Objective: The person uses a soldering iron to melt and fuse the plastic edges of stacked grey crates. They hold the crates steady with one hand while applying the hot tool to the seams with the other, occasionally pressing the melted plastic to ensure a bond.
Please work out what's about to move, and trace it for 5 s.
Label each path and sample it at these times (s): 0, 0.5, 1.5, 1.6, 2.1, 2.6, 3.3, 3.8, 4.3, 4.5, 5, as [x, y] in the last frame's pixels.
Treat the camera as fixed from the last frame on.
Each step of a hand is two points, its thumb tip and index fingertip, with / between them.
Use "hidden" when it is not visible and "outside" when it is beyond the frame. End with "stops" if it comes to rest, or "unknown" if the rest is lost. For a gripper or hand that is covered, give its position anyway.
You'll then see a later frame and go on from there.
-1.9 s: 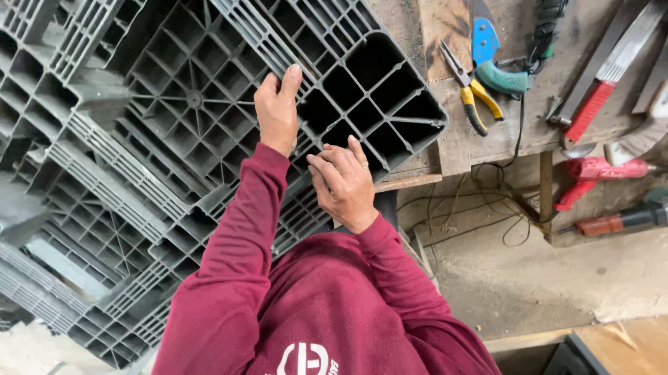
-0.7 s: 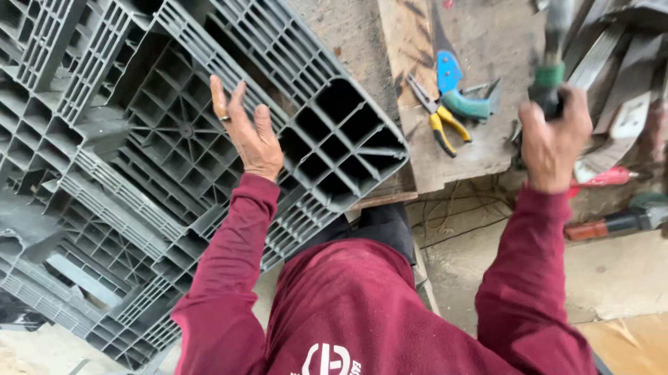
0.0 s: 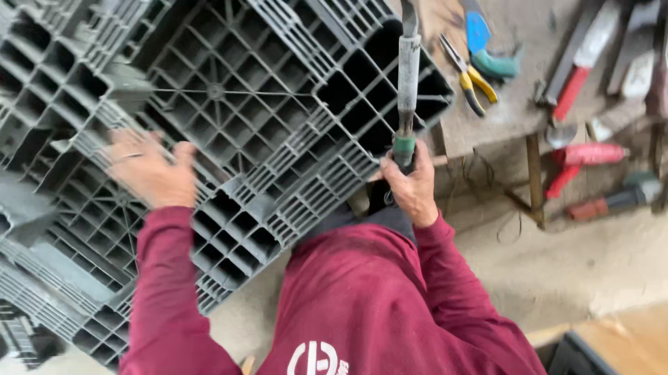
grey plastic pallet crate: [167, 130] [204, 157] [145, 108] [137, 97] [132, 76] [120, 74] [95, 23] [109, 32] [103, 44] stops
soldering iron with green and black handle: [405, 123] [292, 158] [342, 138] [337, 134] [334, 98] [318, 88] [363, 56] [355, 52] [356, 41] [359, 43] [361, 52]
left hand: [190, 143]/[155, 133] [260, 167]/[243, 182] [263, 157]/[242, 172] [263, 153]/[242, 168] [265, 134]/[248, 150] [257, 126]/[240, 146] outside outside outside outside outside
right hand: [383, 160]/[395, 144] [300, 186]/[296, 174] [336, 167]/[337, 140] [334, 164]/[335, 135] [334, 137]/[339, 102] [322, 128]/[329, 92] [360, 114]/[369, 90] [361, 101]/[355, 91] [364, 84]/[355, 82] [361, 87]/[356, 84] [364, 96]/[357, 85]

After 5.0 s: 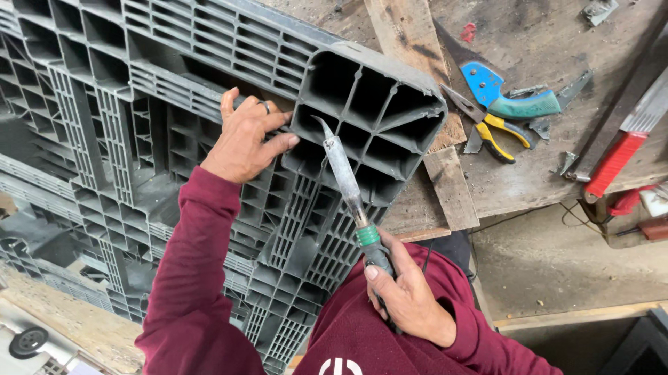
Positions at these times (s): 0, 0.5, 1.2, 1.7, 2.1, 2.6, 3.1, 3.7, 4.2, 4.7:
soldering iron with green and black handle: [362, 221] [353, 210] [347, 211] [350, 200] [349, 200] [352, 199] [350, 195] stops
left hand: [293, 141]/[291, 119] [291, 121]/[286, 120] [294, 118]/[290, 120] [289, 118]/[289, 115] [293, 117]/[292, 114] [295, 117]/[293, 115] [289, 114]/[289, 111] stops
right hand: [370, 268]/[369, 229] [359, 254]/[364, 214] [352, 254]/[359, 212] [357, 241]/[365, 199] [352, 241]/[361, 200] [355, 240]/[365, 197] [356, 236]/[361, 196] [348, 240]/[355, 201] [352, 237]/[356, 198] [352, 235]/[353, 197]

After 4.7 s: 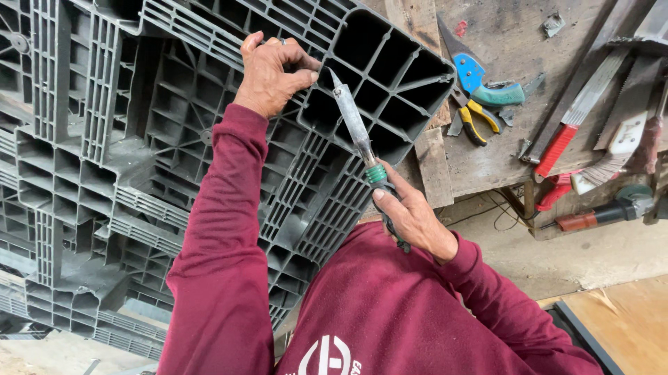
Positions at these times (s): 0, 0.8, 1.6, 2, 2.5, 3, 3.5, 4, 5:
soldering iron with green and black handle: [371, 160] [377, 159] [381, 162] [381, 162] [381, 161] [382, 161] [388, 168] [377, 184] [372, 157]
left hand: [316, 78]/[316, 75] [319, 81]/[320, 76] [313, 77]/[315, 74] [314, 81]/[316, 76] [314, 87]/[314, 85] [313, 90]/[313, 87] [305, 92]/[311, 86] [299, 53]/[290, 66] [284, 30]/[272, 60]
right hand: [378, 194]/[375, 160] [386, 191]/[382, 159] [395, 195]/[386, 162] [395, 194]/[386, 161] [396, 191]/[389, 160] [397, 188]/[389, 159] [407, 201]/[396, 173] [394, 220]/[387, 188] [393, 185]/[381, 161]

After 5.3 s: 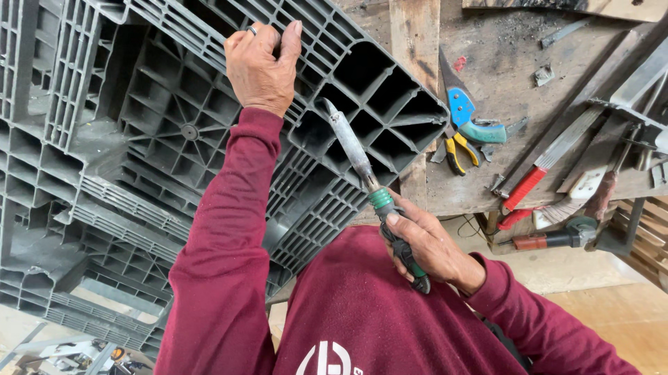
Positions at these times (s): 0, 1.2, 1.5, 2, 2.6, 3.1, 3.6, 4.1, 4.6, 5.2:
soldering iron with green and black handle: [374, 185] [378, 186] [378, 191] [380, 188] [381, 189] [392, 182] [392, 178] [386, 179] [369, 154] [364, 133]
left hand: [299, 25]/[279, 57] [299, 25]/[277, 59] [300, 24]/[280, 57] [301, 22]/[280, 55] [301, 24]/[280, 59] [301, 26]/[279, 64] [299, 29]/[274, 67] [294, 19]/[273, 58] [285, 19]/[272, 46] [284, 15]/[274, 45]
right hand: [394, 218]/[378, 186] [397, 219]/[381, 193] [398, 222]/[382, 192] [399, 217]/[382, 190] [403, 218]/[385, 190] [418, 207]/[397, 184] [419, 202]/[396, 176] [401, 215]/[396, 176] [396, 202]/[391, 152] [400, 176]/[396, 131]

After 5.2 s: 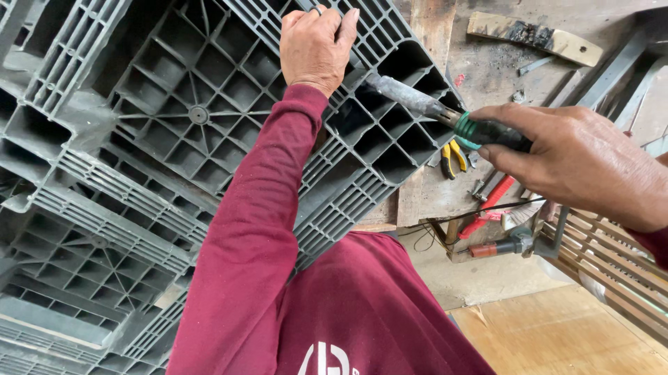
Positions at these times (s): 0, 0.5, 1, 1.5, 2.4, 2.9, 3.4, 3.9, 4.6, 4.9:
soldering iron with green and black handle: [449, 118] [443, 116] [428, 118] [434, 114] [428, 111] [443, 103] [442, 104] [471, 139] [396, 155] [396, 153]
left hand: [356, 10]/[335, 38] [357, 10]/[338, 34] [356, 6]/[337, 32] [354, 8]/[336, 36] [354, 6]/[336, 31] [351, 5]/[335, 30] [350, 3]/[335, 24] outside stops
right hand: [490, 153]/[478, 117] [481, 155]/[479, 117] [469, 156]/[468, 120] [476, 148]/[480, 109] [470, 142]/[482, 110] [485, 137]/[503, 113] [483, 136]/[497, 108] [466, 195]/[477, 159] [410, 184]/[386, 176] [409, 181]/[384, 172]

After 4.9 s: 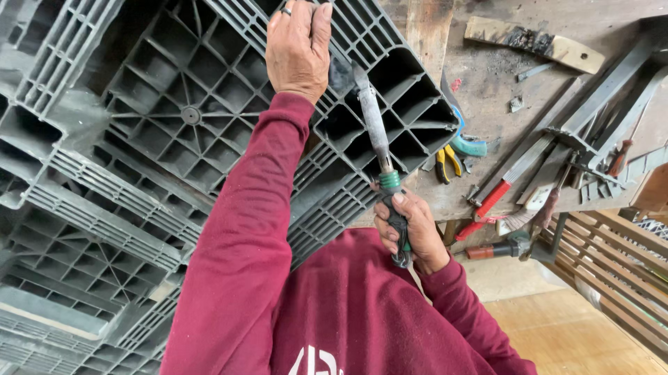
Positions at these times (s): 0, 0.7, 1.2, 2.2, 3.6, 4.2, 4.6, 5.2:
soldering iron with green and black handle: [386, 167] [391, 172] [394, 169] [406, 201] [375, 243] [360, 235] [353, 227] [353, 228]
left hand: [326, 6]/[318, 16] [328, 2]/[318, 14] [314, 18]/[308, 15] [316, 123]/[317, 124] [323, 104]/[323, 71] [316, 87]/[309, 60] [317, 77]/[308, 50] [313, 68]/[304, 68]
right hand: [398, 195]/[375, 185] [403, 199]/[380, 190] [412, 195]/[384, 191] [418, 236]/[406, 222] [368, 290]/[388, 251] [359, 287]/[370, 243] [356, 275]/[355, 234] [363, 274]/[355, 232]

